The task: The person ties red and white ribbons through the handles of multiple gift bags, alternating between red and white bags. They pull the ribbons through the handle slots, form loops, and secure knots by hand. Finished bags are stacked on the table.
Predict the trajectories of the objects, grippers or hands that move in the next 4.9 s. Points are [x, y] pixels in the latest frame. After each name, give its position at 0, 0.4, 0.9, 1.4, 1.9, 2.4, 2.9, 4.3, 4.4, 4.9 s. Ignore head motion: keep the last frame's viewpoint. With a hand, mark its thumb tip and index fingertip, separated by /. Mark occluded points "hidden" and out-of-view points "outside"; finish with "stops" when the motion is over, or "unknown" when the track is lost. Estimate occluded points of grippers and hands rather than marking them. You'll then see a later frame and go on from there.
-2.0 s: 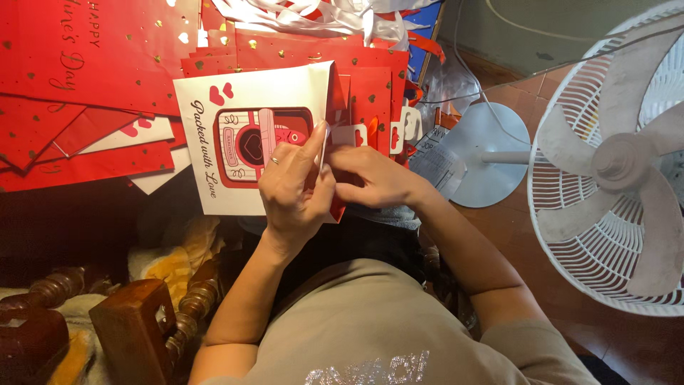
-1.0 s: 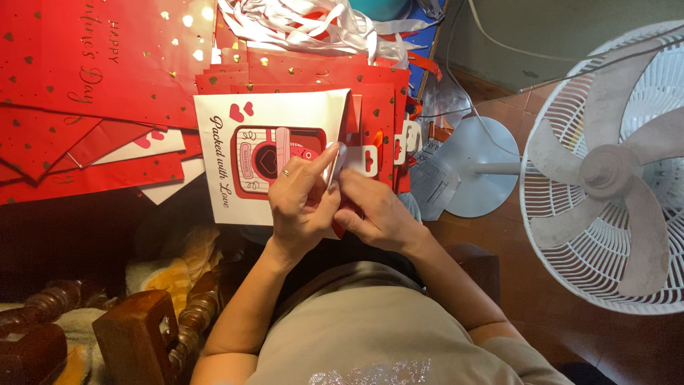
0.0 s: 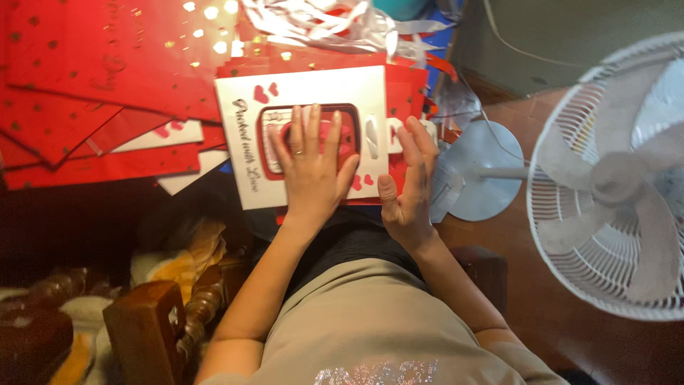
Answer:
white 'Packed with Love' gift bag: [305, 137] [319, 136] [316, 140] [366, 109] stops
red Valentine's Day gift bag: [126, 48] [126, 48] [101, 46] [239, 122] [242, 124] [240, 130] [240, 130] [245, 127] [243, 127] [250, 131]
white ribbon: hidden hidden hidden hidden hidden [334, 103] [285, 147] [337, 146] [340, 144] [344, 150]
left hand: [360, 158]/[340, 116] [274, 125]/[275, 104] [179, 84]/[180, 48] [321, 184]/[314, 144] [329, 160]/[314, 150] [330, 143]/[339, 140] [272, 130]/[279, 120] [326, 163]/[314, 136] [327, 165]/[311, 135] [315, 162]/[316, 136]
right hand: [382, 174]/[397, 131] [326, 148]/[327, 112] [321, 152]/[323, 116] [351, 110]/[349, 79] [323, 48]/[329, 42] [342, 169]/[348, 165] [346, 201]/[351, 197] [346, 149]/[346, 142] [347, 149]/[348, 142] [349, 155]/[351, 150]

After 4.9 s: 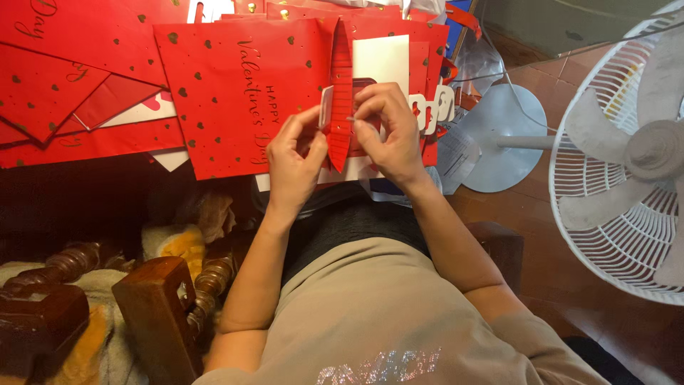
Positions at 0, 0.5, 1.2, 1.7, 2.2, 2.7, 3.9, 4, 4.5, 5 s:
white ribbon: [352, 119] [339, 130] [303, 121] [296, 121] [296, 121] [292, 128] [286, 105] stops
left hand: [320, 132]/[321, 102] [321, 133]/[321, 114] [278, 115]/[274, 103] [311, 122]/[311, 115] [318, 125]/[320, 121] [274, 124]/[283, 122] [294, 95]/[298, 95] [297, 96]/[301, 97] [300, 91]/[304, 92] [307, 83]/[308, 84]
right hand: [358, 124]/[359, 118] [341, 134]/[344, 126] [343, 134]/[338, 118] [343, 131]/[342, 124] [344, 133]/[338, 120] [343, 124]/[343, 109] [344, 122]/[340, 90] [344, 123]/[340, 91] stops

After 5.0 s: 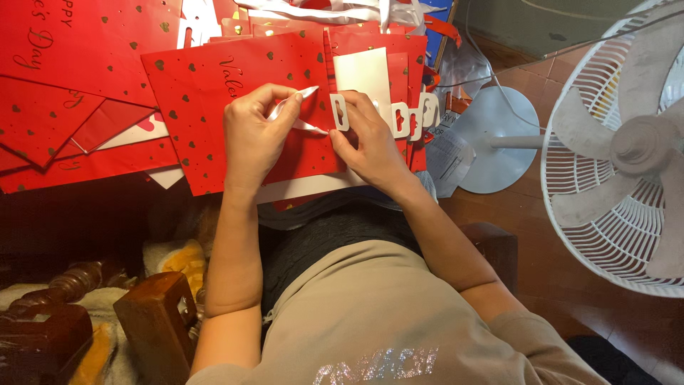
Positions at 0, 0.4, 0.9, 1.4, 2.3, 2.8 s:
white ribbon: [280, 111] [285, 111] [264, 82] [268, 89] [285, 102] [302, 99]
left hand: [298, 94]/[298, 95] [299, 82]/[303, 85] [208, 84]/[230, 63] [221, 83]/[239, 63] [273, 85]/[283, 72] [282, 88]/[291, 76]
right hand: [332, 133]/[329, 104] [351, 97]/[331, 74] [331, 95]/[329, 76] [358, 68]/[350, 67] [351, 83]/[345, 63] [366, 49]/[371, 52]

